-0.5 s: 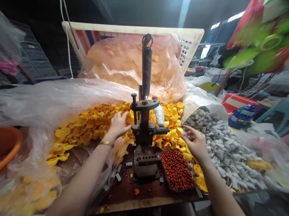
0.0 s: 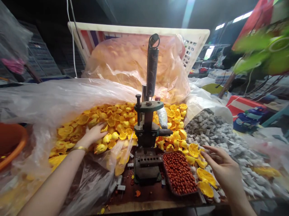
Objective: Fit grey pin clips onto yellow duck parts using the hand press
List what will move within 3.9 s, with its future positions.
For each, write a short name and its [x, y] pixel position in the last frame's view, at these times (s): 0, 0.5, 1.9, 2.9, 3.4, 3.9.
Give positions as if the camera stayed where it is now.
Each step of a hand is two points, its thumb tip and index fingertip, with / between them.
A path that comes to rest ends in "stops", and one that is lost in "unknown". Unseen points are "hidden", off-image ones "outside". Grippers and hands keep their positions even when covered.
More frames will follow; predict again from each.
yellow duck shell: hidden [120, 166] [139, 186] [137, 165] [140, 165] [140, 165]
grey pin clip: hidden [150, 170] [145, 192] [133, 165] hidden hidden
left hand: [108, 130]/[108, 123] [114, 168]/[117, 146] [140, 177]/[145, 172] [137, 172]/[135, 168] [139, 170]/[138, 166] [138, 169]/[137, 167]
right hand: [201, 152]/[203, 147] [150, 175]/[151, 167] [144, 185]/[145, 174] [168, 164]/[165, 166] [148, 173]/[144, 173] [146, 172]/[142, 173]

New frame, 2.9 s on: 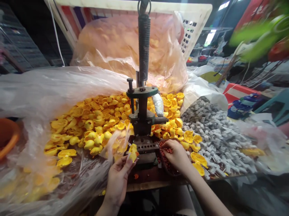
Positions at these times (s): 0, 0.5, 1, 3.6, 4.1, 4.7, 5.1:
yellow duck shell: hidden hidden hidden hidden [128, 159] [133, 157] [127, 153]
grey pin clip: hidden hidden hidden [187, 126] [133, 173] [132, 167] [127, 159]
right hand: [163, 150]/[160, 152] [143, 159]/[139, 159] [142, 158]/[137, 159] [186, 128]/[184, 126] [140, 173]/[128, 167] [142, 168]/[131, 161] [172, 149]/[170, 153]

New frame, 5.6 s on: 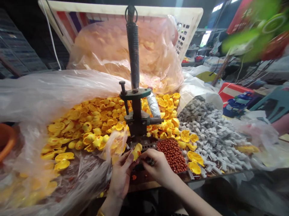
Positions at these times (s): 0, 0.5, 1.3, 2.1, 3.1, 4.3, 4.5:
tape-wrapped press lever: [154, 106] [154, 106] [159, 87] [153, 105] stops
yellow duck shell: [137, 151] [135, 151] [141, 142] hidden hidden hidden hidden
yellow duck shell: hidden hidden hidden hidden [93, 145] [134, 156] [137, 154]
left hand: [134, 153]/[134, 149] [132, 153]/[134, 150] [137, 147]/[139, 149] [95, 147]/[97, 144] [91, 148]/[90, 149] [130, 152]/[129, 145] [133, 158]/[131, 146]
right hand: [144, 160]/[141, 162] [140, 157]/[138, 159] [160, 65]/[159, 80] [179, 124]/[178, 122] [183, 126]/[182, 126] [137, 168]/[133, 164] [140, 166]/[133, 155]

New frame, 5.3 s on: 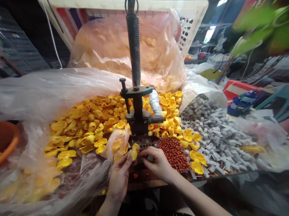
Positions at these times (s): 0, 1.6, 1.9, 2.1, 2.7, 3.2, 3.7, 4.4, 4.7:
yellow duck shell: [135, 152] [133, 143] hidden hidden hidden hidden hidden hidden hidden
yellow duck shell: hidden hidden hidden hidden [87, 144] [132, 158] [133, 162] [122, 148] [131, 150]
grey pin clip: hidden hidden hidden hidden [166, 136] hidden hidden [122, 156] [128, 152]
left hand: [132, 156]/[133, 152] [132, 147]/[132, 147] [79, 160]/[81, 159] [100, 138]/[99, 134] [92, 145]/[92, 143] [120, 163]/[126, 166] [122, 162]/[127, 164] [128, 158]/[122, 157] [131, 153]/[129, 151]
right hand: [143, 158]/[138, 157] [156, 85]/[153, 91] [190, 118]/[191, 119] [181, 123]/[182, 124] [167, 138]/[166, 138] [143, 160]/[139, 161] [139, 171]/[138, 168] [170, 147]/[168, 150] [162, 148]/[159, 148]

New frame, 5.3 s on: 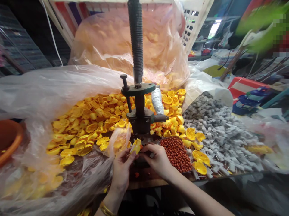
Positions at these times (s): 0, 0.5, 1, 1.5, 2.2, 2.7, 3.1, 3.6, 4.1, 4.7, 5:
tape-wrapped press lever: [157, 100] [157, 100] [157, 100] [157, 100] [157, 100] [157, 100] [156, 101] [179, 91] [156, 94] stops
yellow duck shell: [136, 146] [137, 148] [139, 140] [134, 143] [136, 145] [135, 144] [143, 140] [142, 141] hidden hidden hidden
yellow duck shell: hidden hidden hidden hidden hidden hidden hidden hidden hidden [97, 147] [105, 151]
grey pin clip: hidden hidden [138, 140] [131, 145] hidden hidden [139, 141] [139, 141] hidden hidden hidden
left hand: [136, 151]/[136, 147] [134, 153]/[136, 148] [141, 142]/[141, 141] [134, 148]/[134, 143] [135, 149]/[136, 145] [136, 147]/[138, 144] [140, 145]/[143, 142] [142, 142]/[143, 143] [96, 158]/[100, 158] [103, 148]/[96, 152] unknown
right hand: [142, 153]/[142, 155] [137, 155]/[147, 150] [170, 108]/[169, 109] [157, 153]/[155, 154] [142, 151]/[140, 152] [141, 149]/[142, 148] [163, 96]/[159, 102] [171, 75]/[167, 82] [155, 91]/[154, 99] [193, 120]/[190, 121] [193, 114]/[192, 112]

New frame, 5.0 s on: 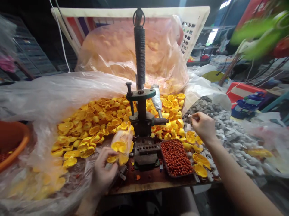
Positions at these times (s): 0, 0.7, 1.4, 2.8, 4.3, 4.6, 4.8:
yellow duck shell: [108, 153] [134, 165] [136, 151] [135, 142] hidden hidden hidden
yellow duck shell: hidden hidden hidden hidden [85, 153] [110, 157] [137, 160]
grey pin clip: [190, 117] [167, 133] [135, 156] [135, 145] hidden hidden hidden
grey pin clip: hidden hidden hidden hidden hidden [178, 128] [151, 151]

